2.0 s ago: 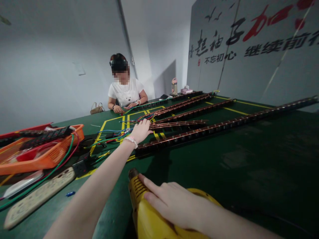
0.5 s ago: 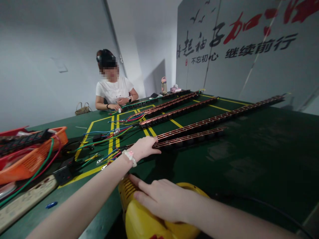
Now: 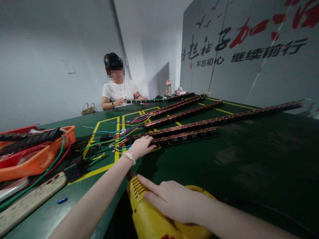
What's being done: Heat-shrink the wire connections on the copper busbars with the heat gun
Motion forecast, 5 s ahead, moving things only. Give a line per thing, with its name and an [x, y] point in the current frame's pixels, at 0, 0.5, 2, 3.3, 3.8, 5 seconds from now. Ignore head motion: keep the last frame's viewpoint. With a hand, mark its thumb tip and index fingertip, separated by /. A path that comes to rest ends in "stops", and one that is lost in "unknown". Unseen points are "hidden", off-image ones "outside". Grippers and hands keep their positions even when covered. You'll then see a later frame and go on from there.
yellow heat gun: [152, 216] [154, 217] [162, 195] [117, 214] [149, 197] [132, 208]
short copper busbar with colored wires: [178, 138] [177, 142] [172, 144] [172, 144] [170, 145] [173, 144]
left hand: [156, 145]/[153, 140] [116, 160]/[117, 155] [106, 167]/[106, 176] [100, 159]/[102, 168] [105, 160]/[107, 167] [102, 158]/[104, 165]
right hand: [146, 192]/[140, 175] [142, 186]/[147, 190] [152, 164]/[159, 180] [107, 181]/[124, 192] [140, 168]/[148, 175] [125, 176]/[135, 185]

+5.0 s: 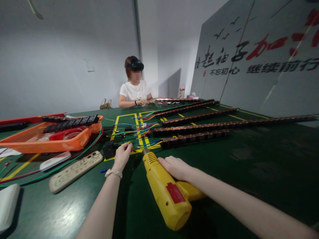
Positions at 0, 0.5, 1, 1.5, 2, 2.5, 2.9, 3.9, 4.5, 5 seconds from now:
yellow heat gun: [163, 183] [150, 185] [176, 176] [181, 174] [181, 175] [181, 176] [176, 183] [162, 184] [178, 178] [174, 181]
right hand: [158, 157]/[162, 168] [147, 159]/[152, 169] [173, 152]/[177, 165] [178, 150]/[181, 163] [180, 152]/[178, 157] [179, 152]/[179, 160] [170, 159]/[169, 165] [159, 162]/[160, 167] [175, 153]/[174, 161] [171, 159]/[169, 159]

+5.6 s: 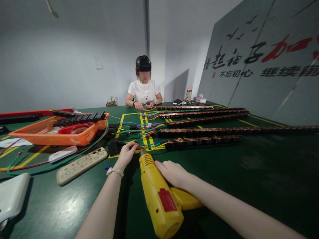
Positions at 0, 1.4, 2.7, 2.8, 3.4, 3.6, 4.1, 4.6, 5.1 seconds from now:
yellow heat gun: [157, 188] [161, 192] [185, 181] [182, 184] [153, 190] [159, 190] [186, 181] [181, 184] [153, 188]
right hand: [156, 160]/[159, 172] [159, 164]/[160, 174] [184, 156]/[182, 164] [180, 158]/[179, 166] [153, 161]/[157, 174] [159, 162]/[162, 175] [185, 154]/[184, 167] [179, 163]/[176, 162] [154, 161]/[156, 169]

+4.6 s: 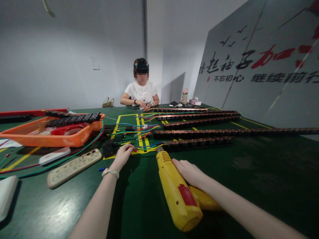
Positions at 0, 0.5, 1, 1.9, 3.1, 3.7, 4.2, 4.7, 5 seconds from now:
yellow heat gun: [175, 185] [148, 189] [162, 188] [176, 179] [143, 185] [175, 180] [178, 185] [150, 184] [141, 184]
right hand: [173, 163]/[171, 163] [149, 162]/[151, 170] [162, 164]/[162, 169] [177, 158]/[174, 161] [145, 159]/[147, 169] [175, 155]/[175, 164] [176, 160]/[174, 164] [151, 161]/[151, 167] [143, 157]/[146, 167]

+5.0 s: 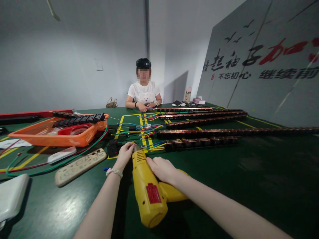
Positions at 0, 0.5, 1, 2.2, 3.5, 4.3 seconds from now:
yellow heat gun: [146, 183] [157, 184] [181, 177] [147, 183] [179, 177] [145, 181]
right hand: [147, 157]/[149, 167] [157, 159]/[159, 168] [182, 154]/[181, 162] [148, 157]/[151, 168] [179, 154]/[177, 162] [148, 157]/[150, 166]

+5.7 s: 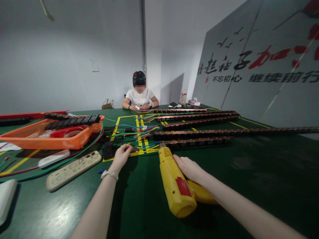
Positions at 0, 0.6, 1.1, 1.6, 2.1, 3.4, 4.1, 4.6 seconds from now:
yellow heat gun: [173, 177] [148, 186] [148, 187] [174, 178] [168, 181] [163, 181] [172, 177] [152, 186]
right hand: [174, 156]/[172, 159] [149, 166]/[150, 169] [149, 161]/[153, 172] [175, 155]/[177, 167] [168, 161]/[165, 162] [165, 159]/[164, 167] [169, 155]/[170, 152] [145, 165]/[146, 153]

